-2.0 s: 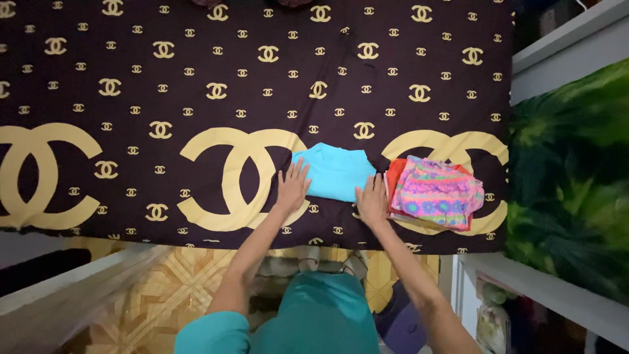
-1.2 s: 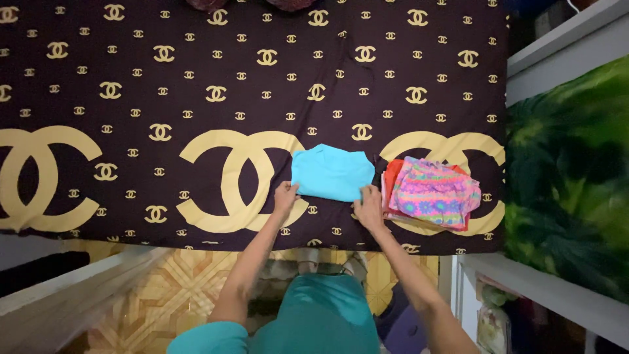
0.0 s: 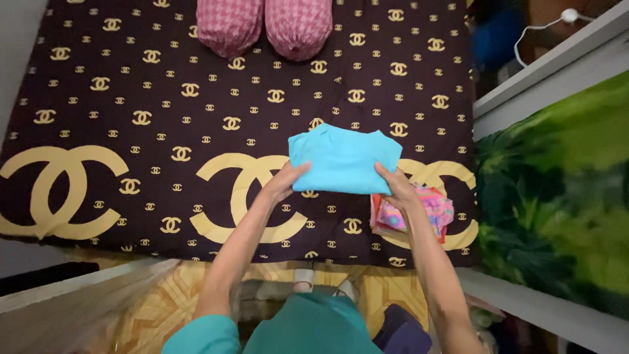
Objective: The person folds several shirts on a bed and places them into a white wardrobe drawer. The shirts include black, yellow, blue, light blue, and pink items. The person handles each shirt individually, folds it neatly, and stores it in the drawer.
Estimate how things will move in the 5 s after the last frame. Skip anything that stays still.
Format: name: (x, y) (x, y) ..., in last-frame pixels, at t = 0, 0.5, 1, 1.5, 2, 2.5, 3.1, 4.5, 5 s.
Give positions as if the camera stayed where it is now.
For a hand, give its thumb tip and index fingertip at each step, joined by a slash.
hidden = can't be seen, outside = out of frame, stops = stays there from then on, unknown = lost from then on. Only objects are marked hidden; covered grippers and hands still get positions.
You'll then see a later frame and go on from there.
folded turquoise shirt: (344, 161) (390, 163) (433, 183) (538, 237) outside outside outside outside outside
left hand: (318, 165)/(309, 152) (330, 189)/(332, 149) (387, 149)/(378, 143) (422, 152)/(442, 170) (559, 219)/(560, 248) outside outside outside outside
right hand: (370, 157)/(373, 165) (441, 159)/(436, 173) (483, 191)/(473, 174) (605, 263)/(578, 236) outside outside outside outside outside

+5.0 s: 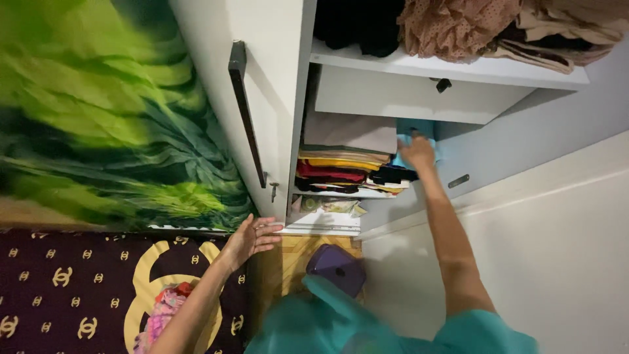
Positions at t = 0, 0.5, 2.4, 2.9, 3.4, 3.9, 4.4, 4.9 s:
folded turquoise shirt: (417, 142) (424, 146) (423, 147) (433, 148) (427, 148) (396, 173) hidden hidden
stack of multicolored and orange clothes: (164, 317) (164, 317) (164, 317) (164, 317) (164, 317) (164, 317) (171, 327) (150, 343)
left hand: (251, 212)/(275, 219) (253, 211)/(276, 216) (244, 227)/(268, 232) (222, 270)/(239, 271) (179, 314)/(185, 312) outside outside outside
right hand: (399, 143)/(409, 145) (399, 142)/(404, 140) (396, 140)/(401, 137) (408, 136)/(414, 143) (400, 132)/(411, 136) (381, 177)/(400, 168) (281, 255)/(285, 245) outside

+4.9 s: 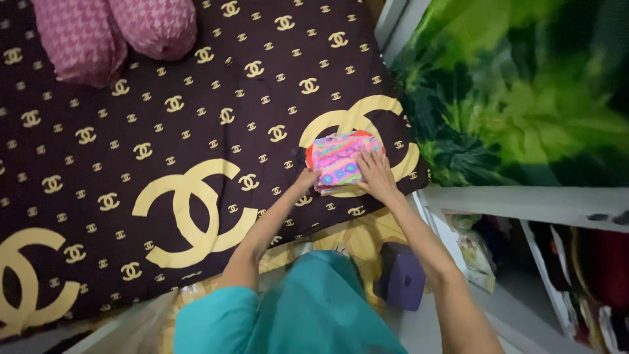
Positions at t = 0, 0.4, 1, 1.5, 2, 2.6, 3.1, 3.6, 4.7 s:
stack of multicolored and orange clothes: (344, 158) (345, 150) (342, 143) (344, 149) (340, 146) (291, 110) (286, 129) (279, 137) (279, 137)
folded lemon-yellow and gray-blue shirts: hidden (339, 179) (339, 179) (339, 179) (339, 179) (339, 179) (345, 158) (347, 143) (353, 111)
light pink shirt: hidden hidden hidden hidden (315, 179) (315, 179) (315, 179) (315, 179) (345, 168)
left hand: (324, 172)/(316, 172) (323, 159)/(321, 162) (315, 152)/(327, 159) (323, 145)/(330, 146) (322, 132)/(335, 139) (283, 113)/(275, 111) (272, 141)/(258, 138) (297, 174)/(293, 171) (338, 172)/(328, 172)
right hand: (353, 186)/(355, 156) (348, 174)/(346, 142) (350, 156)/(350, 138) (345, 166)/(348, 142) (356, 161)/(350, 138) (306, 123)/(291, 109) (351, 189)/(340, 158) (359, 150)/(351, 142) (353, 134)/(348, 121)

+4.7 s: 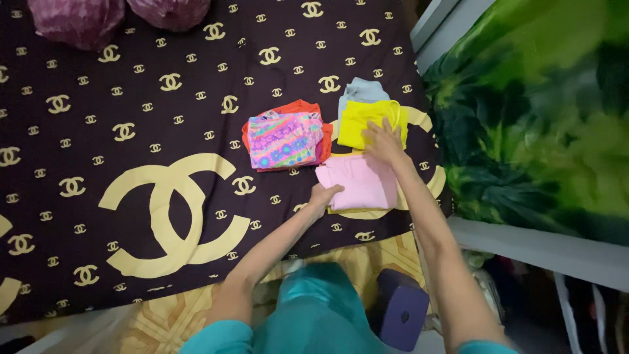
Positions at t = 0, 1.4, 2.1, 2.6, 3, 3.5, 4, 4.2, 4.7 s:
light pink shirt: (358, 183) (277, 211) (230, 214) (133, 227) (23, 173) (153, 218) (182, 207) (169, 206) (165, 204)
left hand: (345, 185)/(332, 183) (287, 201)/(284, 196) (249, 201)/(251, 200) (209, 188)/(216, 183) (140, 144)/(143, 133) (212, 269)/(220, 270) (176, 191)/(163, 177) (170, 186)/(163, 179) (153, 186)/(146, 178)
right hand: (366, 145)/(363, 131) (296, 187)/(308, 172) (278, 189)/(282, 186) (244, 226)/(266, 169) (174, 158)/(163, 127) (241, 234)/(227, 231) (242, 174)/(253, 166) (237, 172)/(241, 170) (228, 165)/(232, 155)

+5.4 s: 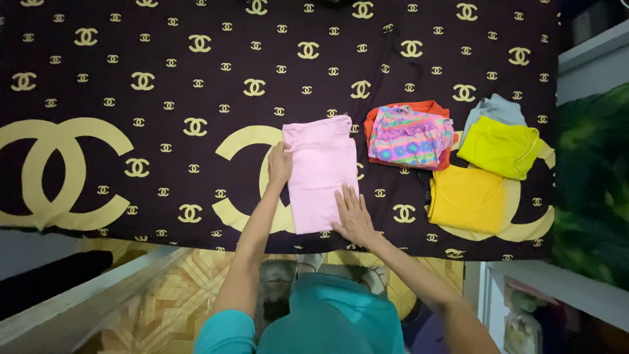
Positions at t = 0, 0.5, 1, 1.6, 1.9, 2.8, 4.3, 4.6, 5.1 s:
light pink shirt: (321, 175) (319, 175) (315, 149) (317, 147) (318, 154) (329, 172) (346, 180) (341, 175) (340, 179)
left hand: (288, 153)/(286, 145) (290, 177)/(305, 165) (299, 184)/(295, 175) (289, 156)/(286, 153) (297, 171)/(294, 171) (303, 175)/(298, 172) (341, 188)/(342, 184) (342, 188)/(329, 174) (328, 176)/(327, 172)
right hand: (332, 224)/(334, 192) (348, 224)/(336, 197) (351, 133)/(352, 129) (357, 150)/(364, 148) (329, 157)/(336, 164) (359, 172)/(370, 168) (339, 167)/(349, 166) (339, 181)/(349, 172) (343, 175)/(352, 172)

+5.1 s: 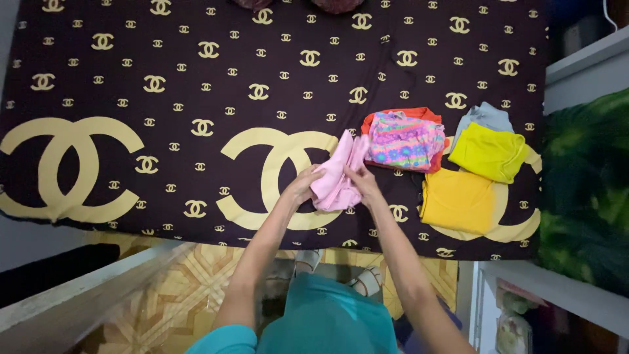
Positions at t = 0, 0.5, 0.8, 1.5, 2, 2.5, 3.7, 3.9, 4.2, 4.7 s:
light pink shirt: (339, 174) (321, 174) (321, 174) (331, 175) (327, 175) (325, 174) (322, 203) stops
left hand: (328, 170)/(327, 167) (277, 175)/(267, 168) (335, 212)/(334, 191) (308, 159)/(312, 160) (354, 163)/(334, 141) (318, 140)/(312, 135) (244, 202)/(225, 191) (240, 169)/(225, 171) (234, 155)/(228, 159) (241, 170)/(221, 157)
right hand: (342, 170)/(351, 168) (360, 180)/(363, 177) (359, 175)/(365, 176) (369, 171)/(371, 176) (366, 174)/(370, 182) (344, 181)/(355, 181) (396, 223)/(399, 214) (387, 206)/(400, 201) stops

